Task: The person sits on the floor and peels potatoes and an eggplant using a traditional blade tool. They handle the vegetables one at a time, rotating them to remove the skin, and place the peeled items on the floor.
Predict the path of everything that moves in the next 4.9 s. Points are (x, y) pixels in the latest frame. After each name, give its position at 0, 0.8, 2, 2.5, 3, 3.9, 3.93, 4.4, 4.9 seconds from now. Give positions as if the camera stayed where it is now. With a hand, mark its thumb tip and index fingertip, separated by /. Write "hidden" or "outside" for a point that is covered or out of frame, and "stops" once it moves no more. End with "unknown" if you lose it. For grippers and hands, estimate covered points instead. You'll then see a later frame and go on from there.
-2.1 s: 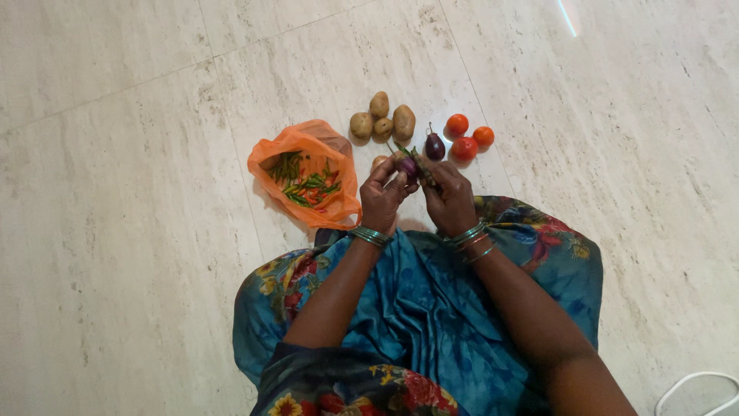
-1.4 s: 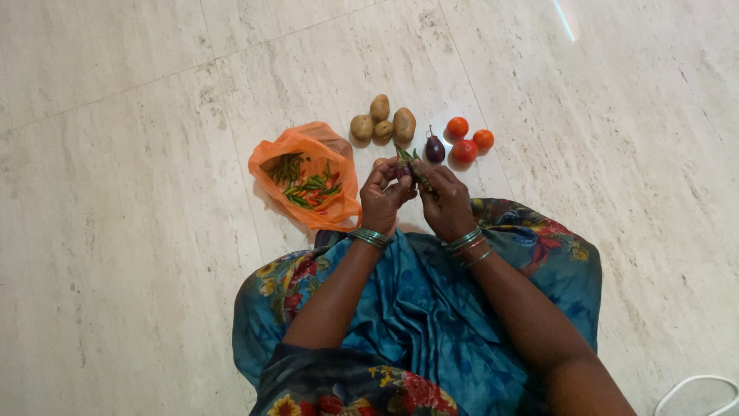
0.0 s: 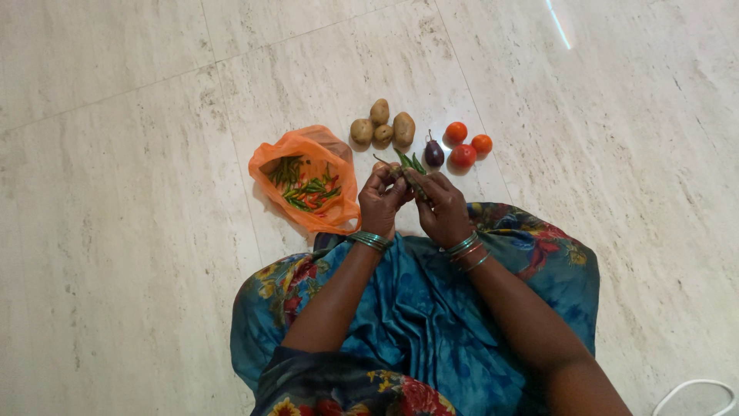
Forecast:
small round purple eggplant: (401, 177) (412, 178) (413, 148) (414, 155) (411, 160) hidden hidden hidden (421, 171)
folded green checked cloth: (416, 184) (425, 180) (492, 142) stops
dark oval eggplant with thin stem: (433, 154) (433, 154) (433, 154) (433, 154) (433, 154) (436, 150) (436, 149) (445, 165) (439, 160)
left hand: (403, 179)/(399, 167) (412, 182)/(403, 163) (419, 145)/(408, 144) (424, 157)/(409, 145) (420, 166)/(408, 152) (435, 161)/(444, 141) (436, 161)/(445, 143) (434, 174)/(452, 154) (420, 167)/(426, 140)
right hand: (417, 195)/(409, 169) (426, 185)/(419, 165) (493, 152)/(494, 138) (490, 150)/(491, 137) stops

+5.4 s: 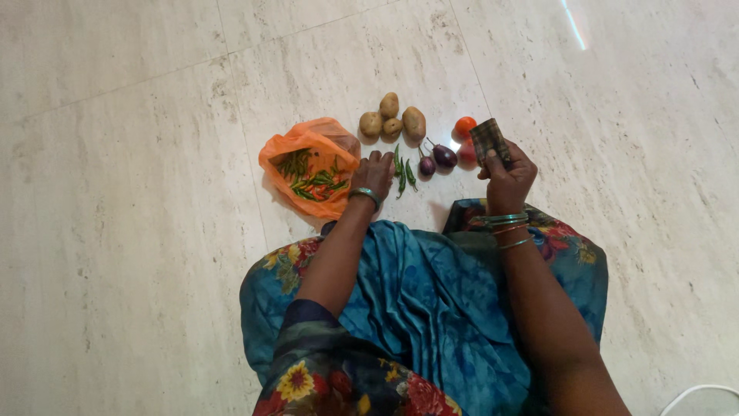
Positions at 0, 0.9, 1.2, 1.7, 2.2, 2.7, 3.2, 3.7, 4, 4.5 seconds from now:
left hand: (389, 182)/(391, 157) (316, 143)/(309, 137) (325, 167)/(322, 165) (344, 169)/(342, 146) (317, 166)/(291, 148) (332, 186)/(307, 164) (340, 164)/(328, 147) (311, 151)/(294, 142) (305, 159)/(286, 152) (305, 152)/(289, 153)

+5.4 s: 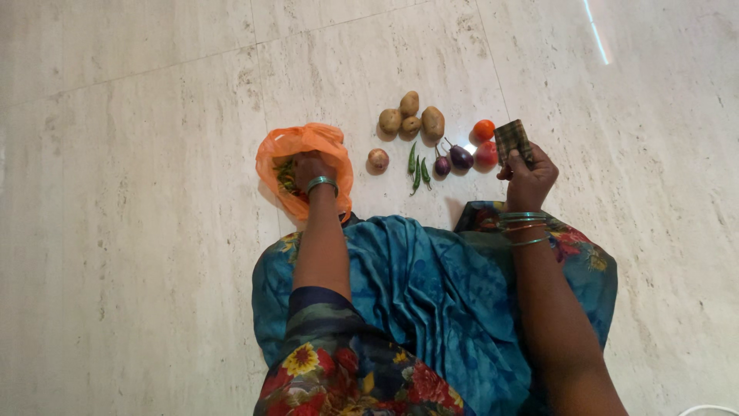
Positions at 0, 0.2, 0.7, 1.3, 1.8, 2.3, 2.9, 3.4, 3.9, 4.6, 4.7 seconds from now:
folded green checked cloth: (513, 141) (513, 141) (512, 140) (475, 149) (496, 144) (513, 138) (505, 139) (429, 165) (424, 173) stops
dark eggplant with green cap: hidden hidden hidden (295, 157) (337, 153) hidden hidden (421, 174) (418, 166) (424, 179) (423, 180)
left hand: (327, 160)/(309, 150) (323, 158)/(307, 156) (313, 154)/(291, 151) (299, 148)/(299, 156) (347, 145)/(345, 147) (426, 179)/(429, 175) (412, 171)/(416, 162) (409, 151)/(429, 150) (405, 154)/(417, 141) (412, 161)/(418, 158) (411, 160)/(419, 158)
right hand: (512, 149)/(511, 140) (513, 149)/(510, 142) (513, 149)/(510, 140) (481, 155)/(478, 150) (499, 151)/(497, 142) (516, 145)/(513, 138) (509, 148)/(506, 140) (440, 185)/(431, 159) (438, 191)/(426, 166) stops

